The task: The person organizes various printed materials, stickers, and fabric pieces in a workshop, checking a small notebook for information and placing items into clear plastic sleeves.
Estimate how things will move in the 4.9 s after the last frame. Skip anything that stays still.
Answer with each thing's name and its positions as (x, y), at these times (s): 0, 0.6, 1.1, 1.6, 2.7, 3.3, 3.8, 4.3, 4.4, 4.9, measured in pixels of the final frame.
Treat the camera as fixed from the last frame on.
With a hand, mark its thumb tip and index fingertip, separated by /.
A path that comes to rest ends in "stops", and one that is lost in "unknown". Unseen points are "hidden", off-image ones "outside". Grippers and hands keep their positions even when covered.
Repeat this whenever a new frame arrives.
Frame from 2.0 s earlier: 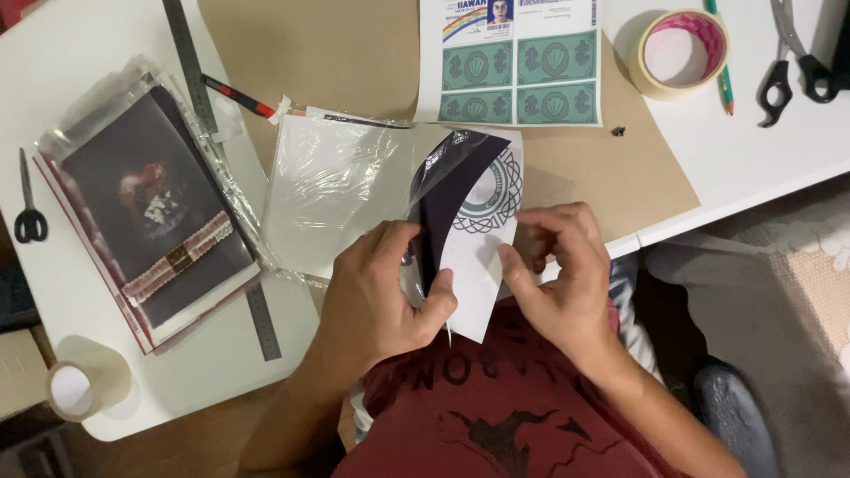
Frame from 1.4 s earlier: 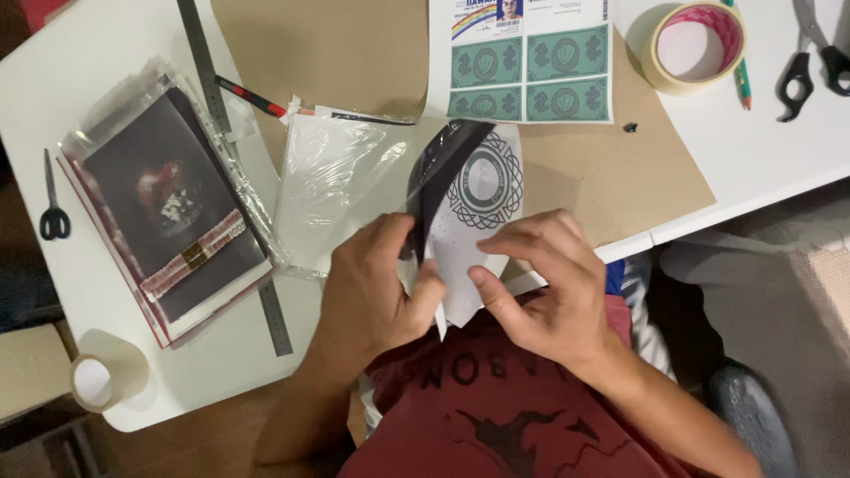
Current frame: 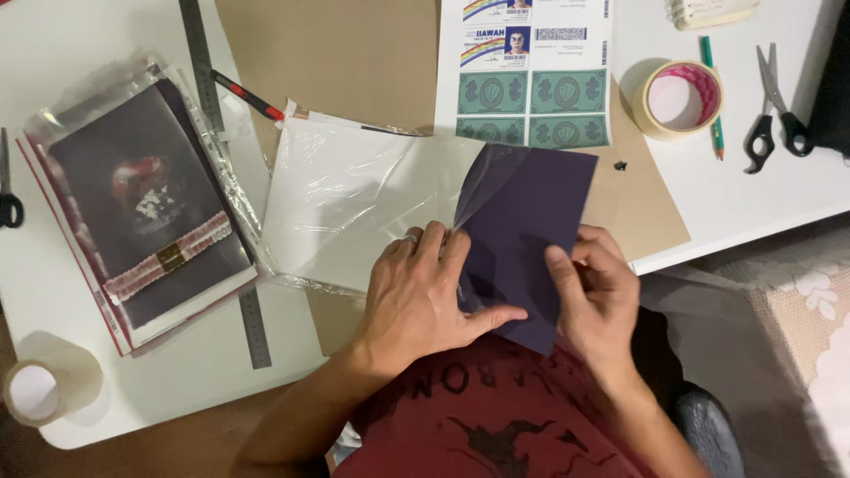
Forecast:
dark purple sheet: (522, 239) (626, 240) (690, 202) (684, 59) (616, 49) stops
clear plastic bag of printed papers: (385, 206) (372, 205) (381, 199) (383, 204) (379, 207) (367, 209) (381, 209) stops
left hand: (522, 321)/(460, 248) (491, 285)/(423, 227) (476, 272)/(415, 225) (510, 292)/(451, 237) (466, 279)/(447, 240) (402, 246)/(410, 232) (434, 245)/(435, 242) (452, 253)/(431, 241) stops
right hand: (554, 251)/(553, 267) (763, 261)/(765, 270) (827, 287)/(830, 290) (751, 183)/(761, 190) (474, 243)/(477, 213) (427, 271)/(426, 247) (461, 266)/(447, 253) (450, 270)/(443, 243) stops

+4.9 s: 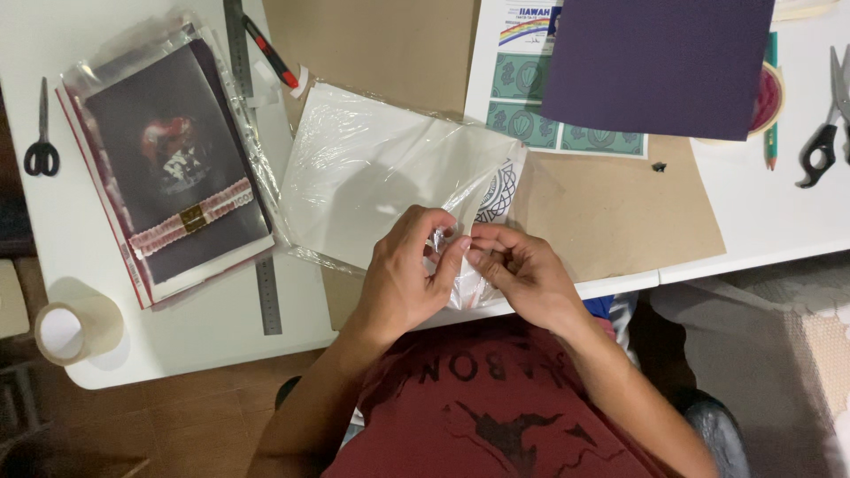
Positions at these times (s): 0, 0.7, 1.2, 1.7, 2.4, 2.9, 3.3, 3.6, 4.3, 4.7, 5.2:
clear plastic bag of printed papers: (402, 190) (406, 188) (411, 193) (390, 200) (331, 212) (411, 125) (330, 125) (395, 138) (492, 173) (496, 174) (491, 179)
left hand: (465, 239)/(449, 224) (420, 228)/(428, 219) (464, 282)/(452, 215) (441, 337)/(424, 269) (388, 274)/(387, 276) (256, 178)/(240, 145) outside (280, 94)/(245, 60) (262, 164)/(199, 157) (193, 180)/(191, 159) (71, 190)/(79, 200)
right hand: (464, 258)/(458, 231) (488, 264)/(478, 244) (522, 261)/(524, 243) (502, 257)/(517, 218) (589, 209)/(613, 159) (462, 216)/(489, 123) (467, 156)/(465, 89) (434, 142)/(446, 138) (522, 175)/(526, 159) (528, 180)/(531, 157) (527, 185)/(529, 153)

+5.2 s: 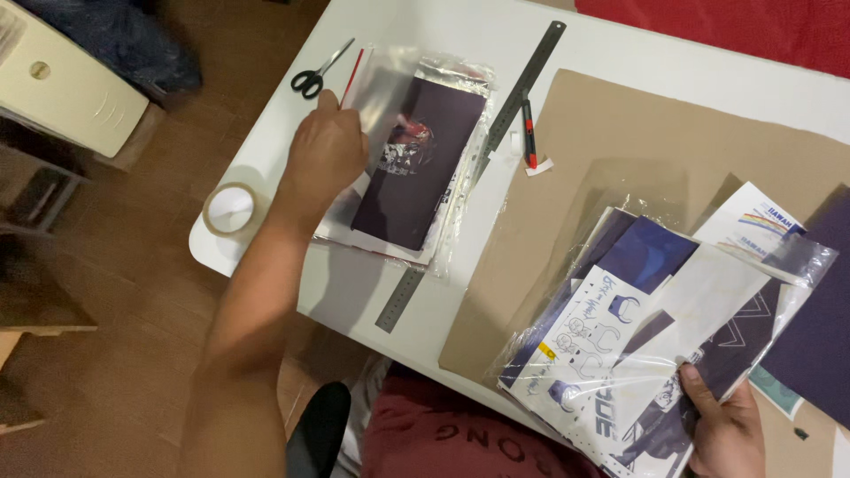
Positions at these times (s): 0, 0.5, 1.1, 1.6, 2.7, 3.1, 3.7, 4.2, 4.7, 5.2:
left hand: (351, 131)/(347, 140) (457, 192)/(430, 166) (382, 145)/(386, 133) (368, 148)/(360, 131) (405, 163)/(389, 179) (349, 132)/(346, 145) (299, 97)/(292, 112) (373, 149)/(368, 137) (442, 201)/(424, 171) (393, 169)/(404, 168)

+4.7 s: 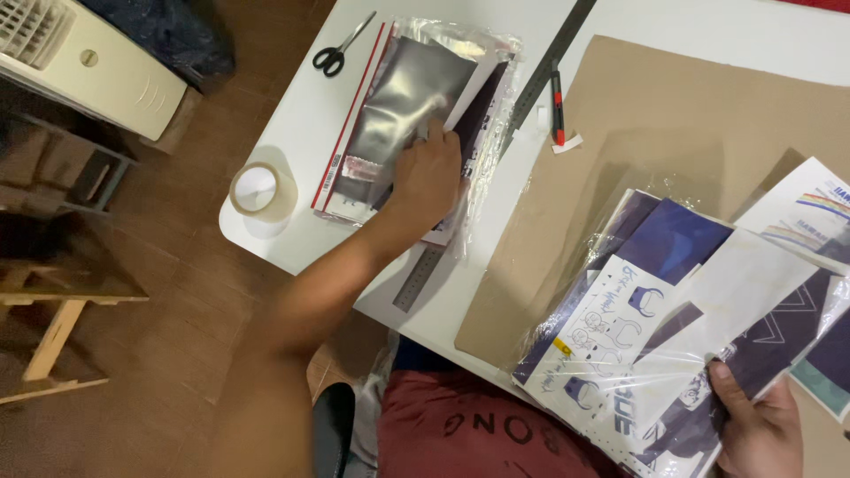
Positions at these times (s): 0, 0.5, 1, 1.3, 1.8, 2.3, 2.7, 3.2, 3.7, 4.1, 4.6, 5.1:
clear plastic bag of printed papers: (675, 332) (676, 334) (673, 334) (674, 335) (673, 337) (666, 277) (494, 151) (424, 145) hidden hidden hidden hidden
red folder of plastic sleeves with prints: (414, 130) (424, 130) (414, 127) (420, 137) (418, 139) (417, 136) (385, 121) (389, 113) (407, 131) (411, 133) (405, 135) (406, 139)
left hand: (463, 180)/(444, 148) (411, 147)/(423, 146) (448, 158)/(438, 166) (389, 127)/(386, 143) (396, 124)/(384, 145) (376, 133)/(381, 125) (349, 118)/(356, 103) (407, 139)/(397, 123) (386, 137)/(394, 93) (376, 148)/(383, 122) (397, 168)/(390, 135) (368, 142)/(366, 127)
right hand: (717, 362)/(734, 335) (716, 363)/(730, 336) (717, 365)/(731, 337) (717, 364)/(730, 341) (715, 365)/(728, 340) (728, 310)/(756, 272) (541, 153)/(548, 127) (428, 112)/(441, 97) (453, 159)/(471, 127) (446, 170)/(481, 140) (454, 164)/(471, 139) (440, 173)/(463, 143)

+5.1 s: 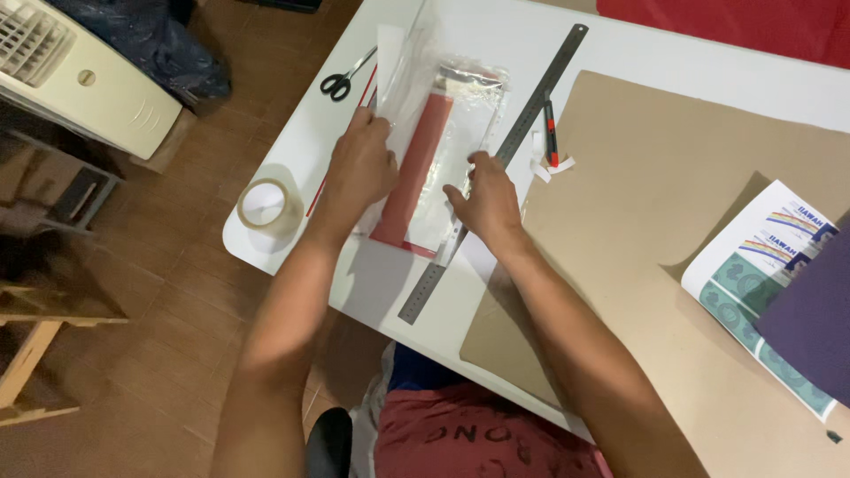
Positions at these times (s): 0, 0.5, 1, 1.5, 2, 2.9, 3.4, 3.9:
left hand: (383, 159)/(382, 145) (365, 149)/(385, 98) (418, 172)/(414, 159) (380, 145)/(372, 147) (364, 136)/(356, 137) (384, 159)/(417, 116) (395, 160)/(391, 141) (354, 122)/(348, 116)
right hand: (449, 190)/(471, 162) (453, 188)/(476, 149) (439, 161)/(451, 150) (433, 198)/(448, 168) (443, 174)/(479, 149) (453, 144)/(450, 141) (420, 127)/(415, 126) (440, 248)/(456, 199)

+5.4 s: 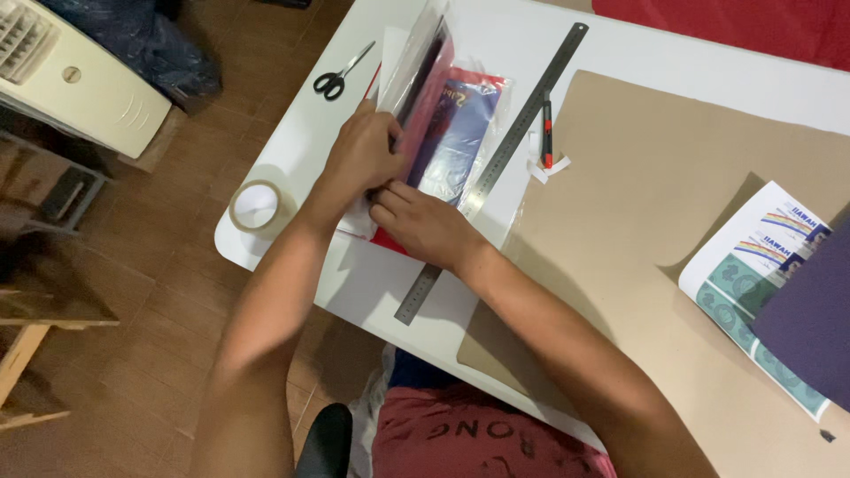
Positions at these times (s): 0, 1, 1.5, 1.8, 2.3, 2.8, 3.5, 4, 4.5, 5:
red folder of plastic sleeves with prints: (418, 143) (410, 144) (407, 149) (392, 144) (377, 143) (414, 150) (407, 147) stops
small white paper scrap: (555, 167) (555, 167) (555, 167) (555, 167) (555, 167) (555, 167) (555, 167) (558, 169) (544, 168) (601, 206)
left hand: (408, 152)/(398, 137) (383, 142)/(395, 137) (385, 141)/(377, 125) (353, 114)/(343, 102) (317, 98)/(314, 93) (397, 152)/(394, 143) (489, 199)/(477, 181) (547, 173)/(541, 174) (538, 182)/(542, 169) (580, 202)/(585, 199)
right hand: (378, 217)/(378, 213) (398, 209)/(397, 204) (402, 219)/(397, 200) (429, 218)/(448, 201) (419, 225)/(439, 212) (427, 235)/(437, 199) (501, 264)/(505, 227) (568, 244)/(577, 214) (558, 184)/(560, 161) (605, 216)/(626, 184)

